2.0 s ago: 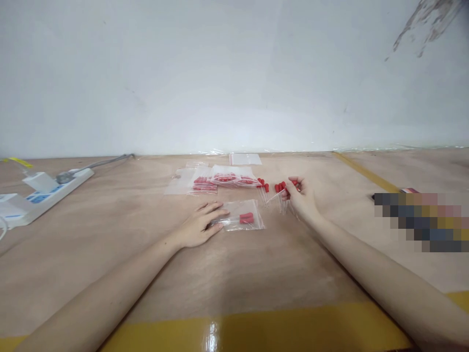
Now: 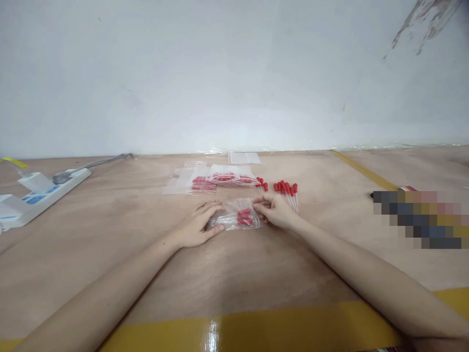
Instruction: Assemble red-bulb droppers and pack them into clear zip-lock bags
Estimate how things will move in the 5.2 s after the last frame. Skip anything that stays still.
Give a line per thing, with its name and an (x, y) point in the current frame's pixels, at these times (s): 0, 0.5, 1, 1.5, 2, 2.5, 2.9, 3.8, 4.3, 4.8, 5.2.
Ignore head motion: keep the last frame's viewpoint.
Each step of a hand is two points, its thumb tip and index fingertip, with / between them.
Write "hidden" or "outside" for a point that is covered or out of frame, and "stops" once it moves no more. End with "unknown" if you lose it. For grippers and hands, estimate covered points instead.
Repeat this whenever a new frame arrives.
red-bulb dropper: (265, 190) (265, 190) (270, 193) (271, 195) (265, 198) (244, 208) (236, 209) hidden hidden hidden hidden
red-bulb dropper: (262, 184) (262, 184) (262, 184) (262, 184) (262, 184) (262, 184) (262, 184) (262, 184) (272, 185) (269, 191) (268, 197)
right hand: (256, 204)/(253, 202) (264, 187)/(265, 187) (270, 191)/(270, 190) (277, 179)/(284, 176) (275, 185)/(284, 184) (251, 207)/(254, 204) (248, 206)/(250, 202) (263, 190)/(265, 186) (265, 186)/(270, 172) (266, 188)/(275, 182) (266, 193)/(272, 188)

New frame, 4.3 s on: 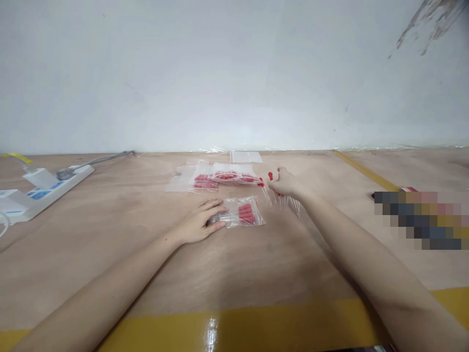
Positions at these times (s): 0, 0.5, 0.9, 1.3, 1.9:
red-bulb dropper: (273, 184) (271, 190) (269, 195) (250, 204) (236, 206)
right hand: (267, 185)/(271, 171) (267, 187)/(276, 181) (268, 191)/(274, 187) (253, 203)/(261, 195) (247, 204)/(251, 200)

